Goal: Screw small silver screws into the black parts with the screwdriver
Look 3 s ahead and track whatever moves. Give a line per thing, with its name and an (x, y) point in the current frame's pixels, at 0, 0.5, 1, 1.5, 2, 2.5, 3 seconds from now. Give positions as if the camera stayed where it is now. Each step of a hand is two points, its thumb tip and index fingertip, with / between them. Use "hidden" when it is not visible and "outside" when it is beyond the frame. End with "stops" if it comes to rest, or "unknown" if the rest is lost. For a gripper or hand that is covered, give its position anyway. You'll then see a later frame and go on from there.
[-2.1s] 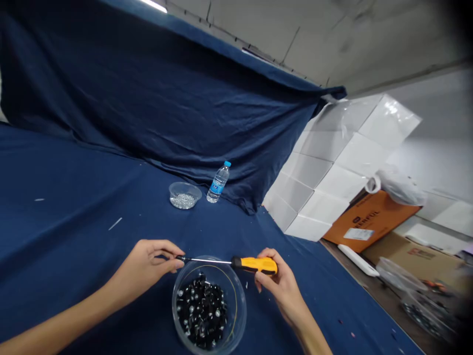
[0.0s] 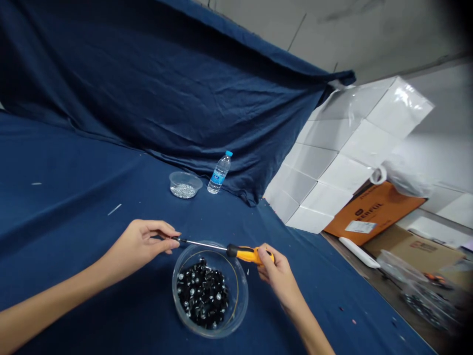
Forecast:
small black part with screw: (178, 240) (176, 237) (172, 232) (175, 236) (174, 234) (177, 238) (178, 236)
right hand: (257, 245)/(255, 257) (255, 249)/(252, 255) (255, 252)/(248, 250) (255, 249)/(247, 241) (251, 251)/(246, 256) (257, 249)/(250, 254) (250, 261)/(251, 247)

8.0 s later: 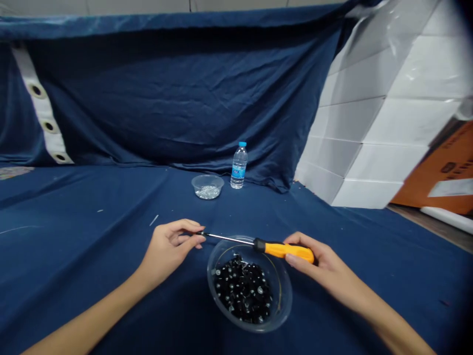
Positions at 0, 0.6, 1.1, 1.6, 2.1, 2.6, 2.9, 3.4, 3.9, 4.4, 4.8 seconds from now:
orange and black screwdriver: (259, 245) hidden hidden (261, 239) (258, 243) (260, 246) (257, 243) (259, 244) (263, 248) (265, 251) (266, 254)

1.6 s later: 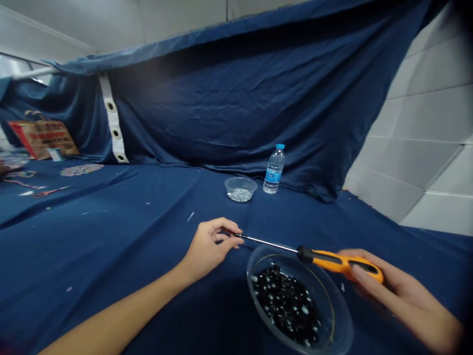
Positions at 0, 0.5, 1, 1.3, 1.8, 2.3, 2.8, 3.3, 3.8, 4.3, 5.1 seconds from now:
orange and black screwdriver: (306, 254) (305, 259) (307, 264) (304, 259) (306, 260) (311, 266) (313, 270) (316, 274) (319, 282) (315, 286) (307, 259)
small black part with screw: (239, 236) (239, 238) (240, 239) (238, 237) (240, 236) (242, 239) (242, 239) (243, 242) (242, 251) (244, 257) (238, 243)
left hand: (246, 241)/(242, 235) (245, 242)/(242, 237) (246, 243)/(242, 238) (244, 242)/(241, 237) (243, 242)/(242, 234) (245, 244)/(246, 236) (245, 243)/(241, 234) (244, 245)/(244, 240) (228, 260)/(239, 257) (229, 267)/(248, 274) (243, 245)/(238, 235)
right hand: (346, 264)/(334, 257) (346, 264)/(342, 281) (348, 262)/(355, 294) (341, 282)/(338, 276) (343, 288)/(335, 261) (348, 260)/(352, 302) (347, 263)/(367, 316) (346, 266)/(371, 316) (349, 270)/(404, 345) (343, 271)/(376, 338) (348, 276)/(338, 251)

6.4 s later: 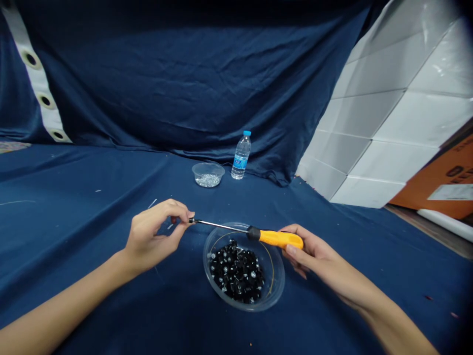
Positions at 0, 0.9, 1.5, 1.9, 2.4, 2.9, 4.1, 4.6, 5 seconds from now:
orange and black screwdriver: (253, 233) (253, 251) (263, 219) (268, 211) (273, 209) (273, 210) (305, 200) (293, 208) (311, 200)
small black part with screw: (191, 220) (197, 223) (201, 226) hidden hidden hidden hidden hidden hidden
right hand: (281, 242)/(276, 240) (283, 231)/(317, 282) (291, 220)/(297, 256) (297, 216)/(297, 251) (305, 215)/(297, 248) (309, 216)/(297, 249) (334, 229)/(324, 216) (320, 232)/(309, 217) (327, 227)/(313, 215)

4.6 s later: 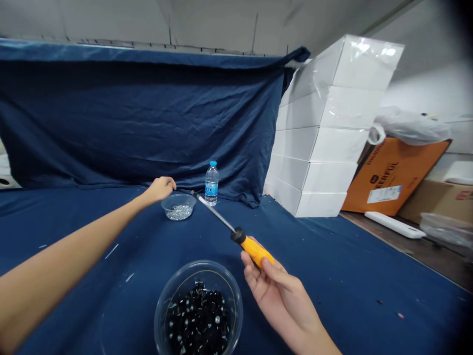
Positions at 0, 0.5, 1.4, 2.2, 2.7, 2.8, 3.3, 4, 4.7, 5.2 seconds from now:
orange and black screwdriver: (239, 237) (255, 226) (256, 226) (252, 230) (255, 231) (256, 231) (287, 253) (289, 262) (283, 264) (280, 279)
small black part: hidden hidden hidden hidden hidden hidden hidden hidden (217, 261) (227, 282)
small silver screw: hidden hidden hidden hidden hidden hidden hidden (252, 262) (246, 271) (234, 286)
left hand: (180, 184)/(177, 186) (183, 204)/(181, 200) unknown
right hand: (259, 259)/(255, 243) (267, 252)/(261, 239) (267, 247)/(261, 236) (265, 252)/(259, 240) (266, 255)/(262, 244) (266, 257)/(264, 248) (260, 257)/(257, 247) (258, 262)/(253, 259) (248, 272)/(244, 266) (234, 286)/(236, 285)

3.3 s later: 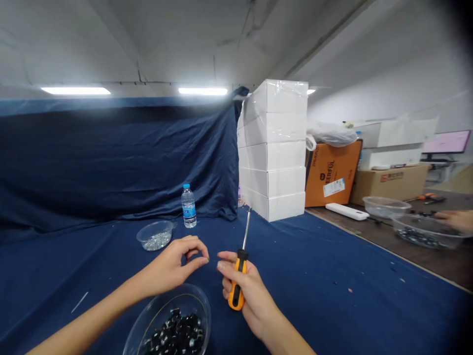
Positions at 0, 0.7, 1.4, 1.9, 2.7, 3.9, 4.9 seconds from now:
orange and black screwdriver: (242, 255) (242, 263) (234, 265) (228, 278) (227, 283) (223, 278) (224, 278)
small black part: hidden hidden (182, 278) (188, 294) (191, 297) (190, 309) (192, 311)
small silver screw: hidden (214, 271) (205, 279) (192, 296) (191, 298) (191, 309) (193, 308)
left hand: (207, 258)/(206, 263) (214, 271)/(212, 268) (193, 278)/(187, 277) (192, 299)/(193, 286) (195, 310)/(196, 290) (194, 332)/(188, 308) (192, 318)/(193, 310)
right hand: (217, 264)/(221, 256) (214, 269)/(216, 269) (204, 279)/(206, 276) (192, 295)/(195, 294) (190, 297)/(192, 298) (186, 313)/(198, 301) (186, 312)/(200, 302)

